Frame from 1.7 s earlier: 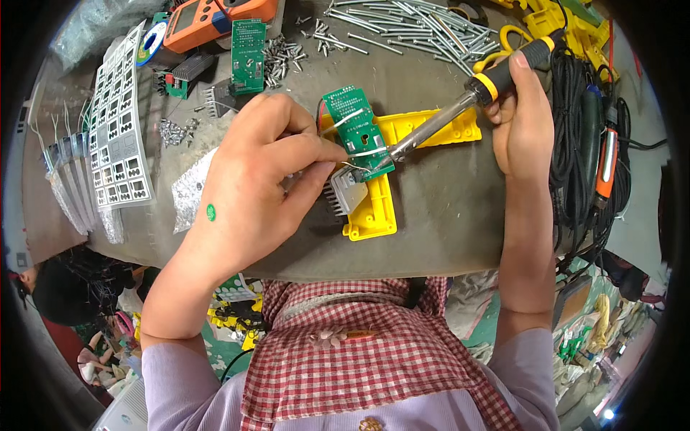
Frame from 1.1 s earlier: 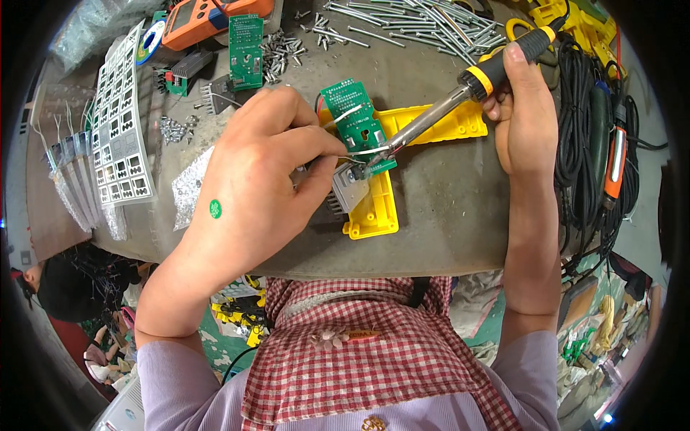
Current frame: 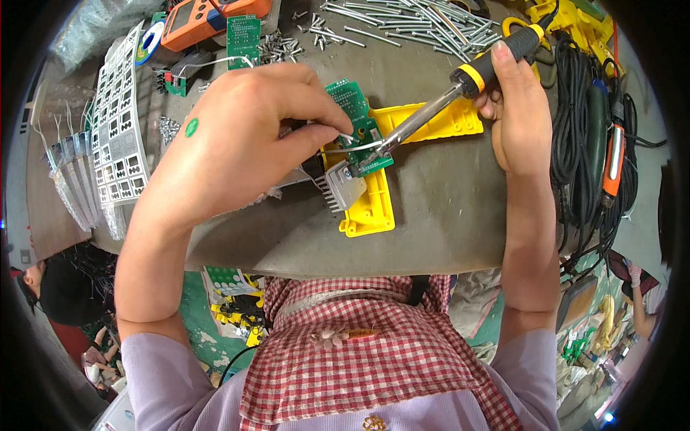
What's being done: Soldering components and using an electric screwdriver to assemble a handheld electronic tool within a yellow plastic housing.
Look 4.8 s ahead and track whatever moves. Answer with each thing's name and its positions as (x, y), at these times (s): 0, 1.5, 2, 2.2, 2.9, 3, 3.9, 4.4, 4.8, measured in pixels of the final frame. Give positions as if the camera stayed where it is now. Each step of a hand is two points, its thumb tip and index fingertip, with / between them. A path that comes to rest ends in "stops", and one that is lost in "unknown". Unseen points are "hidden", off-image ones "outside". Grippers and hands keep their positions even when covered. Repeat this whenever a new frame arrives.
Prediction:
black and yellow soldering iron: (467, 81) (484, 91) (488, 83) (483, 82) (480, 81) (480, 81) (473, 78) stops
thin solder wire: (232, 59) (263, 49) (266, 52) (262, 54) (242, 46) (227, 37) (276, 29) (247, 75) (248, 82)
left hand: (320, 128)/(336, 117) (344, 150)/(349, 140) (339, 154)/(347, 144) (338, 154)/(346, 144) (335, 138)/(328, 124) (329, 108)/(305, 102) (389, 91)/(362, 77) (337, 153)/(346, 136) (340, 146)/(353, 135)
right hand: (497, 49)/(478, 69) (529, 60)/(505, 68) (521, 57)/(502, 70) (518, 51)/(495, 69) (511, 50)/(489, 68) stops

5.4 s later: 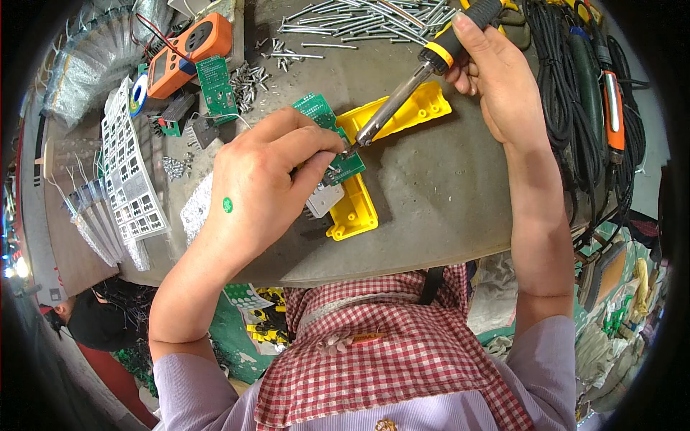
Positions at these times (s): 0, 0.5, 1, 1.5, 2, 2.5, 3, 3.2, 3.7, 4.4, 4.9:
black and yellow soldering iron: (434, 59) (433, 58) (451, 43) outside outside outside outside outside outside (438, 70) (440, 81)
green circuit board with heatsink: (339, 145) (336, 144) (338, 139) (339, 149) (324, 142) (333, 143) stops
coiled black power cord: hidden hidden hidden hidden (560, 71) (586, 76) hidden outside (432, 4) stops
thin solder wire: (229, 114) (231, 116) (241, 112) (251, 127) (237, 128) (222, 104) stops
left hand: (322, 155)/(330, 148) (317, 156)/(328, 147) (323, 150)/(333, 141) (334, 172)/(344, 162) (321, 163)/(330, 154) (338, 218)/(337, 161) (299, 180)/(307, 98) (245, 66)/(281, 44) (245, 45)/(255, 44) (291, 140)/(291, 130) (300, 146)/(302, 133)
right hand: (460, 22)/(450, 47) (458, 20)/(446, 44) (473, 6)/(458, 35) unknown

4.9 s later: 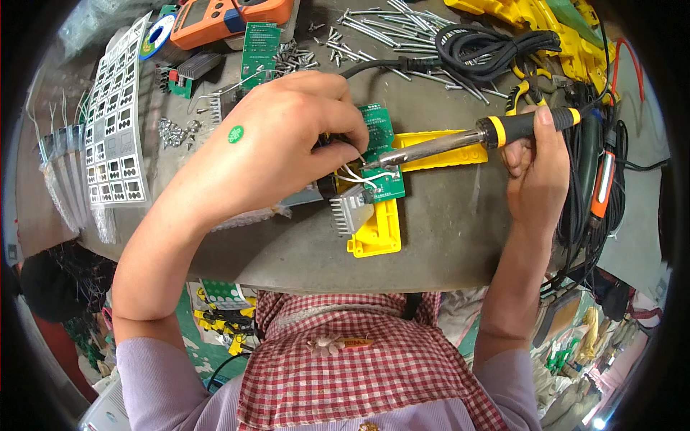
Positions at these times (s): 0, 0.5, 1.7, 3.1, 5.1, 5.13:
green circuit board with heatsink: (379, 158) (379, 158) (379, 161) (377, 161) (381, 179) (381, 180)
left hand: (340, 150)/(347, 138) (343, 150)/(352, 136) (340, 152)/(351, 140) (341, 156)/(350, 142) (366, 159)/(376, 150) (366, 161)/(376, 152)

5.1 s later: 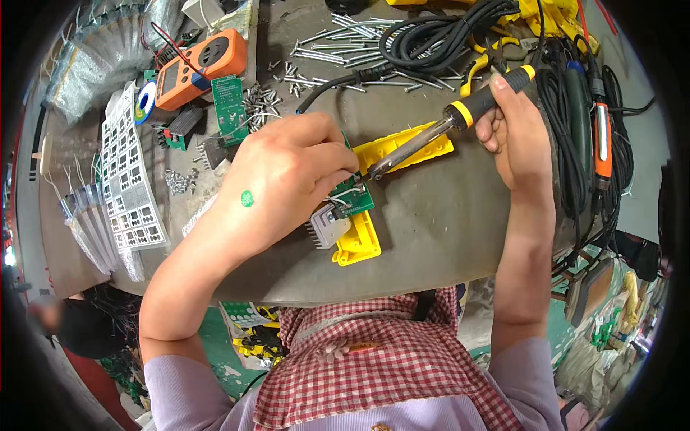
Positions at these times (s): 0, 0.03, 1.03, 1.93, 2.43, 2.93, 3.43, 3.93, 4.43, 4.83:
black and yellow soldering iron: (457, 116) (458, 117) (458, 116) (473, 111) outside outside stops
coiled black power cord: (431, 40) (431, 40) (431, 40) (431, 40) (431, 40) (431, 40) (445, 36) (543, 52) (516, 98) (516, 98)
orange power screwdriver: (603, 138) (603, 138) (603, 138) (603, 138) (603, 138) (603, 138) (603, 138) (603, 138) (603, 138) (601, 118)
thin solder wire: (248, 121) (248, 121) (248, 121) (248, 121) (248, 121) (248, 121) (248, 121) (248, 121) (248, 121) (233, 142)
left hand: (335, 172)/(341, 162) (336, 174)/(342, 164) (339, 178)/(348, 166) (343, 178)/(353, 167) (342, 189)/(347, 179) (344, 185)/(352, 176) (343, 181)/(350, 171) (344, 177)/(347, 171) (342, 188)/(344, 177) (331, 187)/(338, 177)
right hand: (496, 74)/(483, 98) (495, 73)/(483, 98) (496, 73)/(484, 97) (512, 70)/(497, 89) outside outside (477, 12)/(490, 6) unknown

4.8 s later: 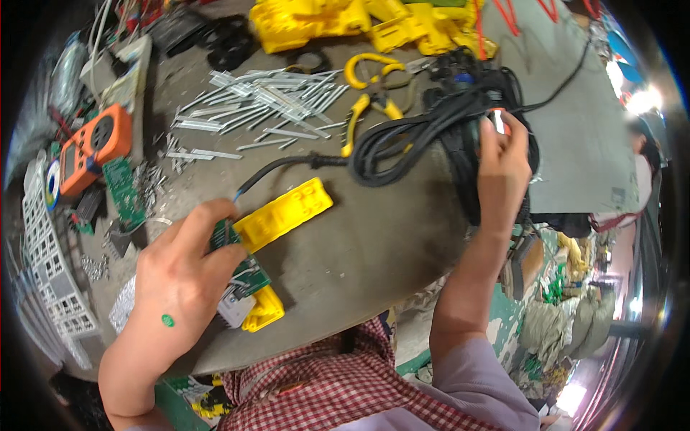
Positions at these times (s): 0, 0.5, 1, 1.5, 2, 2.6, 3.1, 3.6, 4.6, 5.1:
green circuit board with heatsink: (241, 264) (233, 272) (249, 255) (249, 255) (249, 255) (245, 251) (229, 278) (256, 288) (264, 290) (240, 284)
yellow plastic housing half: (256, 232) (256, 232) (256, 232) (256, 232) (256, 232) (263, 229) (248, 244) (271, 234) (286, 232) (268, 219)
bubble-wrapped blade assembly: (126, 304) (126, 304) (126, 304) (126, 304) (126, 304) (127, 314) (117, 316) (133, 306) (136, 305) (125, 323)
orange power screwdriver: (499, 127) (503, 145) (514, 130) (509, 123) (509, 131) (499, 143) stops
green circuit board with heatsink: (124, 196) (124, 196) (124, 196) (124, 196) (130, 188) (137, 204) stops
thin solder wire: (142, 244) (130, 271) (122, 295) hidden hidden (136, 287) stops
left hand: (226, 271)/(230, 260) (221, 268)/(226, 260) (109, 268)/(107, 252) (106, 270)/(97, 253) (144, 263)/(138, 242) (206, 236)/(198, 234) (199, 271)/(193, 239) (218, 295)/(215, 260) (223, 289)/(220, 256) (217, 293)/(213, 266)
right hand: (478, 124)/(496, 118) (450, 94)/(470, 77) (505, 144)/(518, 129) (479, 140)/(496, 126) (488, 154)/(499, 130) (259, 316)/(230, 284) (270, 341)/(226, 302) (290, 336)/(248, 301) (286, 324)/(257, 296) (276, 331)/(240, 310)

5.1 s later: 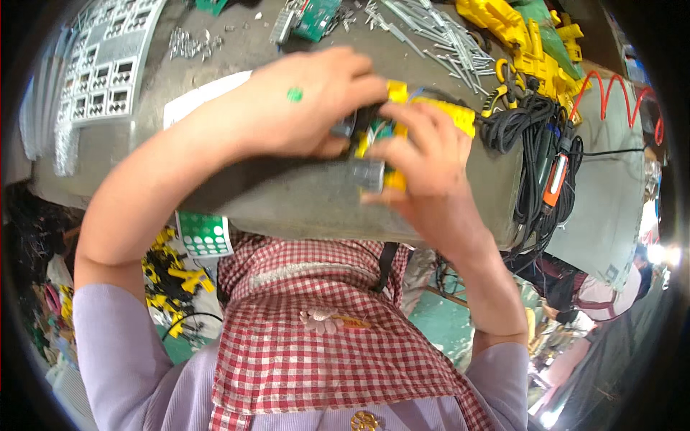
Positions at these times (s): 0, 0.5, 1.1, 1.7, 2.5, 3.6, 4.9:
green circuit board with heatsink: (377, 140) (368, 175) stops
yellow plastic housing half: (408, 113) (393, 166) (367, 158) (353, 152) (335, 161) stops
bubble-wrapped blade assembly: (221, 95) (231, 130) (220, 137) (212, 133) (272, 140) stops
orange power screwdriver: (556, 179) (556, 179) (556, 179) (556, 179) (592, 183) (610, 173) (565, 77)
black screwdriver cable: (617, 151) (617, 151) (617, 151) (617, 151) (617, 151) (617, 151) (626, 211)
left hand: (334, 139)/(370, 108) (327, 177)/(369, 144) (323, 179)/(358, 144) (313, 177)/(356, 136) (330, 202)/(327, 90) (540, 209)/(550, 145) (542, 84)/(533, 45)
right hand: (372, 204)/(374, 159) (348, 228)/(358, 223) (489, 153)/(495, 136) (544, 131)/(550, 130) (585, 178)/(592, 177) (614, 167)/(602, 139) (643, 247)/(650, 227)

